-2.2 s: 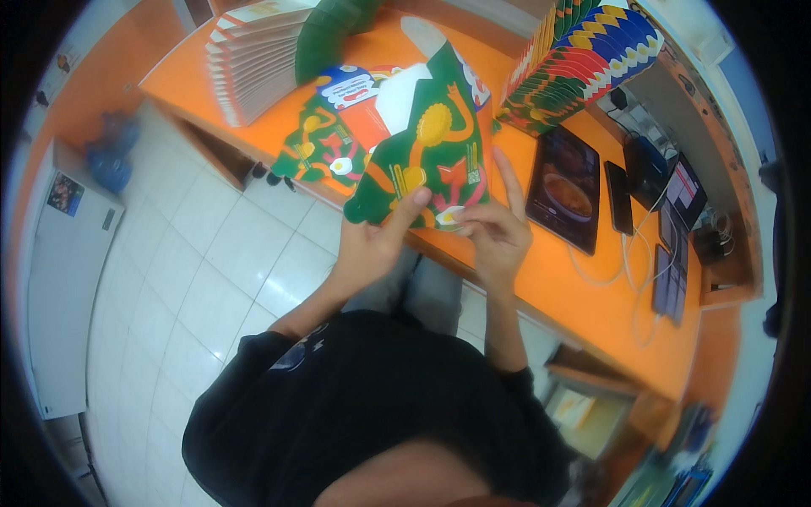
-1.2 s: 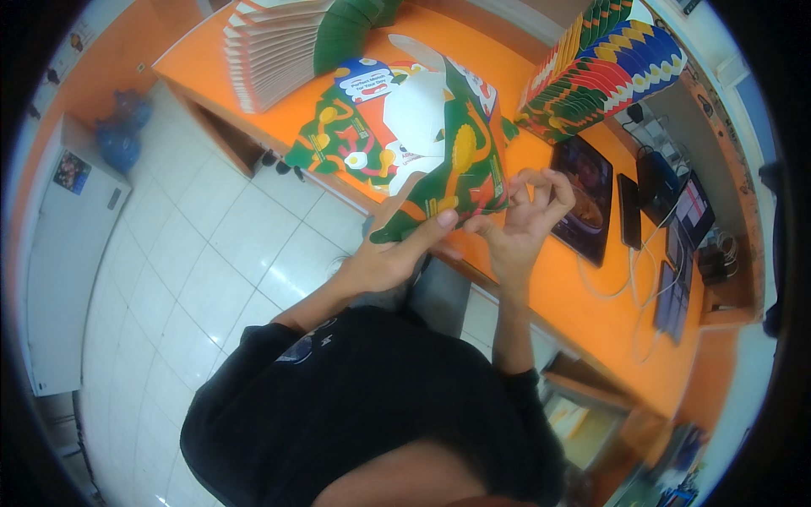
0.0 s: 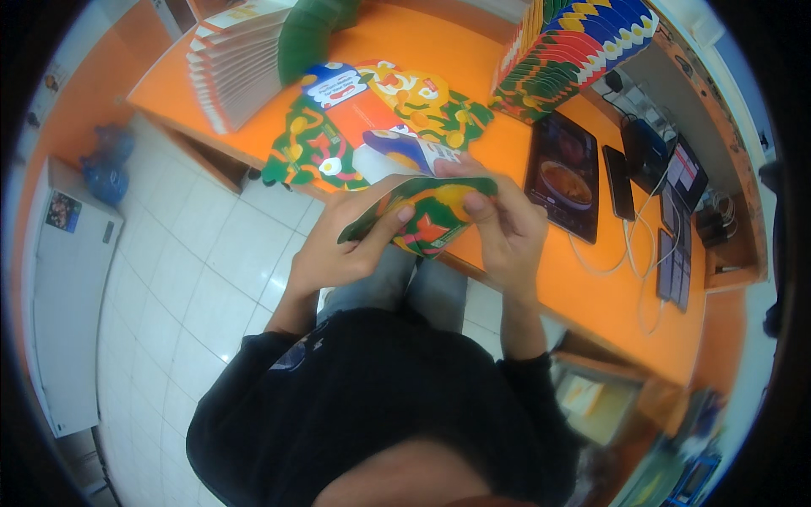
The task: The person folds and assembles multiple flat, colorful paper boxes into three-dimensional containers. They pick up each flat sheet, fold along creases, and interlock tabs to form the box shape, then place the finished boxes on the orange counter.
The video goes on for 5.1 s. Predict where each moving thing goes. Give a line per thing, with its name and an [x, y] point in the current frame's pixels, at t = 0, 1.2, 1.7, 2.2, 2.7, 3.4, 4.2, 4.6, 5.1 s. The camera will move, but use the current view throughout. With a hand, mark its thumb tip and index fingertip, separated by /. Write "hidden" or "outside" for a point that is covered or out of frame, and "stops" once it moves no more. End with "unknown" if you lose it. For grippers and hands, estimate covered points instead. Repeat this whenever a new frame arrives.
colorful paper takeout box: [421, 196] [418, 234] [425, 245] [416, 255] [438, 172] [440, 153] [432, 33] [432, 21] [432, 21]
colorful paper takeout box: [367, 119] [367, 119] [367, 119] [367, 119] [367, 119] [367, 119] [360, 131] [322, 92] [377, 56]
left hand: [406, 215]/[418, 196] [424, 212]/[431, 187] [444, 231]/[442, 226] [444, 241]/[435, 228] [472, 213]/[462, 151] [391, 243]/[342, 132] [329, 188]/[338, 168] [237, 112]/[221, 103] [382, 94]/[358, 19]
right hand: [462, 197]/[453, 159] [474, 216]/[464, 175] [470, 237]/[477, 172] [466, 245]/[473, 180] [437, 245]/[518, 141] [441, 217]/[471, 138] [425, 73]/[457, 50] [442, 131]/[429, 94] [397, 37]/outside

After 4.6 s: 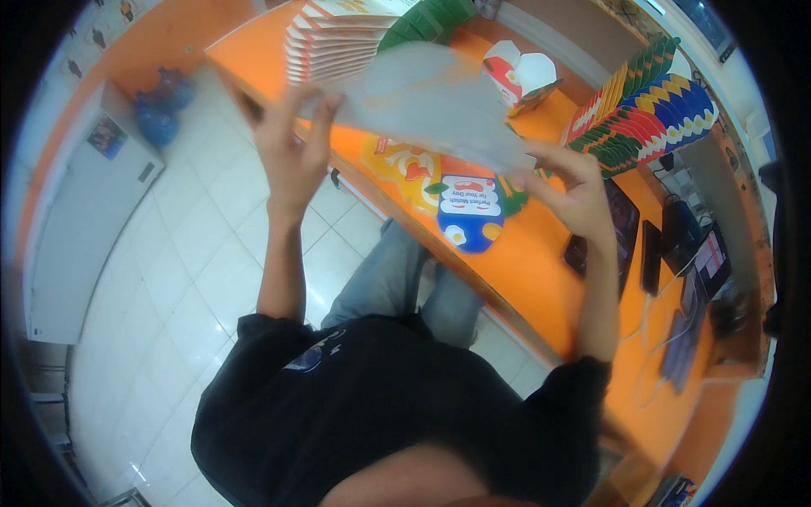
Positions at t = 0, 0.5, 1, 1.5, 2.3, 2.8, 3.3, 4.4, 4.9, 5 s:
colorful paper takeout box: [424, 108] [502, 97] [450, 159] [479, 182] [482, 209] [485, 197] [445, 145] [529, 98] [481, 134] [486, 120]
left hand: [338, 100]/[325, 85] [503, 135]/[489, 59] [434, 123]/[445, 94] [423, 118]/[449, 107] [409, 107]/[445, 110] [410, 93]/[458, 99] [321, 90]/[406, 70] [503, 160]/[490, 115] [482, 137]/[438, 100] [465, 118]/[421, 78]
right hand: [518, 175]/[514, 138] [527, 91]/[545, 7] [492, 137]/[492, 82] [530, 115]/[502, 96] [508, 110]/[497, 65] [518, 100]/[506, 47] [514, 100]/[503, 24] [548, 91]/[565, 42] [490, 125]/[478, 101] [511, 113]/[493, 99]

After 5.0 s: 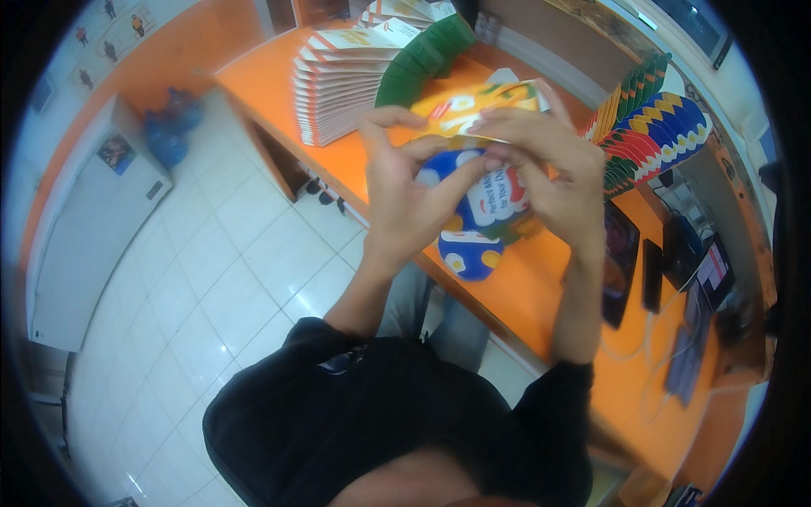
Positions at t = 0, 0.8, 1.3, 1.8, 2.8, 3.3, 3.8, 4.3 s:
colorful paper takeout box: [482, 155] [429, 87] [449, 117] [446, 124] [478, 132] [484, 139] [479, 163] [476, 227]
left hand: [462, 152]/[421, 114] [477, 158]/[467, 115] [454, 155]/[462, 122] [389, 148]/[421, 102] [396, 110]/[456, 97] [445, 125]/[443, 92] [459, 187]/[467, 134] [456, 152]/[398, 115]
right hand: [507, 146]/[489, 133] [517, 139]/[540, 128] [492, 154]/[546, 94] [504, 174]/[500, 86] [510, 205]/[513, 118] [494, 180]/[495, 118] [499, 170]/[500, 101] [506, 164]/[505, 141]

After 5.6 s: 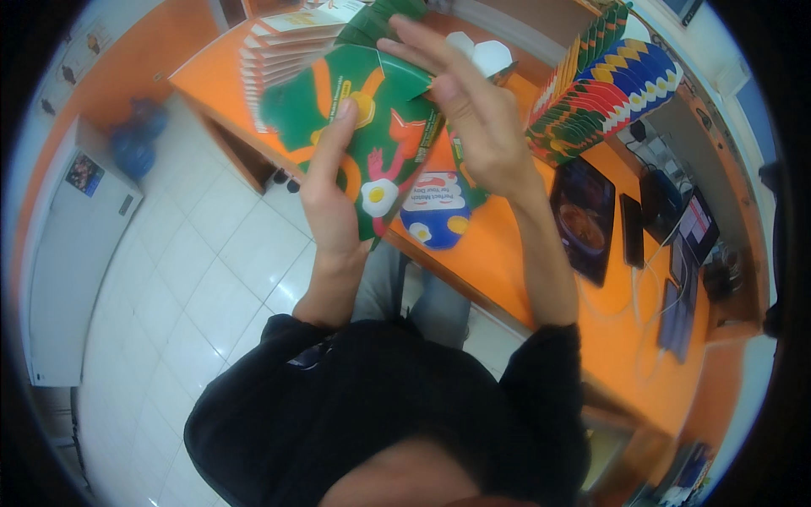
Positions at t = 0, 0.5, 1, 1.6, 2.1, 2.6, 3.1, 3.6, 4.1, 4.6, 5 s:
colorful paper takeout box: [361, 127] [357, 130] [408, 125] [415, 169] [407, 183] [423, 191] [417, 118] [404, 104] [351, 101] [354, 97] [370, 109]
left hand: [339, 116]/[355, 93] [343, 119]/[358, 91] [331, 87]/[374, 68] [400, 136]/[358, 105] [398, 113]/[343, 88] [369, 142]/[369, 144] [412, 166]/[405, 136] [361, 115]/[333, 95] [343, 126]/[332, 95] [353, 117]/[354, 95] [366, 156]/[382, 117]
right hand: [440, 74]/[404, 28] [423, 105]/[416, 31] [424, 148]/[407, 91] [425, 156]/[404, 94] [409, 152]/[400, 131] [415, 158]/[414, 133] [440, 154]/[422, 107] [455, 133]/[443, 121] [404, 133]/[418, 114] [404, 117]/[433, 117] [411, 146]/[460, 50]

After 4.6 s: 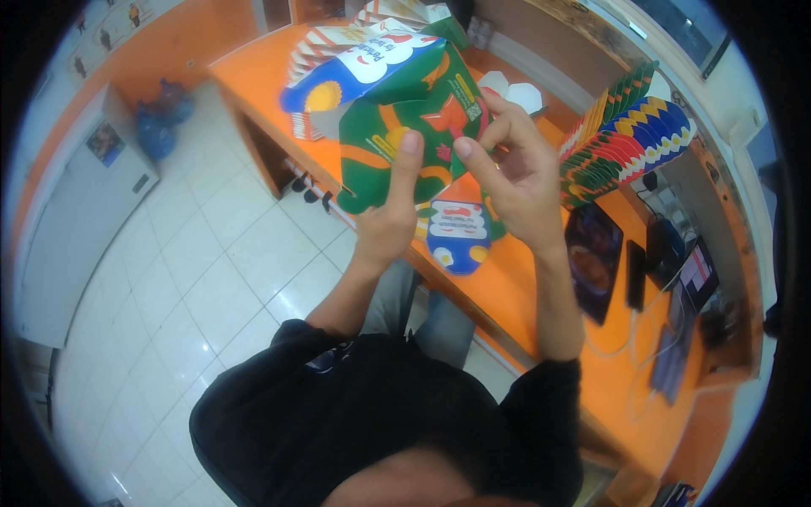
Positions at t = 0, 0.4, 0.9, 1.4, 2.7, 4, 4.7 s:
colorful paper takeout box: [399, 120] [429, 136] [456, 166] [444, 143] [514, 85] stops
stack of flat colorful box sheets: [459, 200] [459, 200] [459, 200] [459, 200] [454, 183] [454, 194] [422, 202]
left hand: [412, 140]/[411, 120] [417, 177]/[433, 145] [389, 135]/[406, 123] [360, 198]/[386, 146] [394, 187]/[379, 152] [389, 200]/[373, 160] [441, 178]/[440, 145]
right hand: [455, 148]/[478, 152] [454, 175]/[509, 95] [461, 228]/[477, 112] [464, 218]/[525, 105] [450, 178]/[486, 141] [473, 164]/[485, 144] [480, 160]/[476, 159]

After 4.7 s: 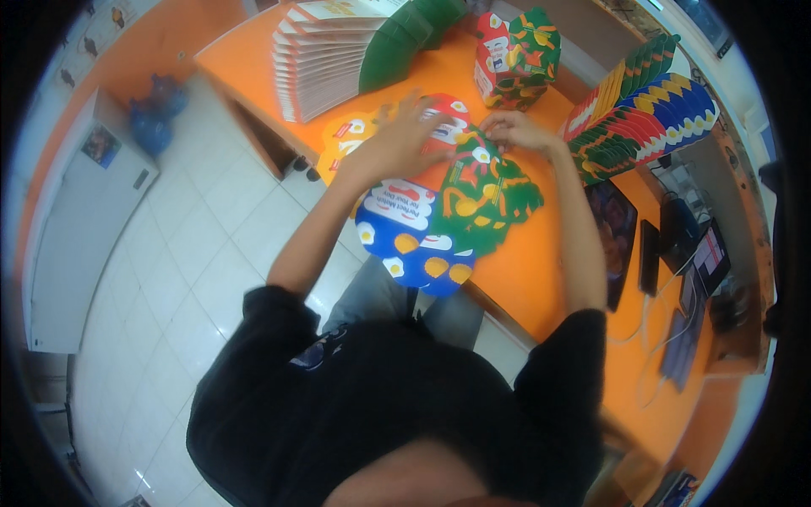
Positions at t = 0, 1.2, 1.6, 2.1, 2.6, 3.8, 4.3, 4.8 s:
stack of flat colorful box sheets: [424, 181] [420, 187] [433, 182] [429, 189] [429, 186] [465, 165] stops
left hand: [443, 155]/[441, 120] [458, 170]/[448, 131] [488, 145]/[483, 117] [491, 148]/[478, 121] [489, 148]/[477, 120] [494, 123]/[477, 104] [486, 126]/[473, 107] [497, 114]/[488, 99]
right hand: [485, 133]/[481, 132] [484, 119]/[487, 128] [495, 107]/[495, 116] [494, 127]/[503, 135] [494, 132]/[505, 139] [498, 63]/[504, 58] [511, 24]/[507, 70] [268, 283]/[168, 178]

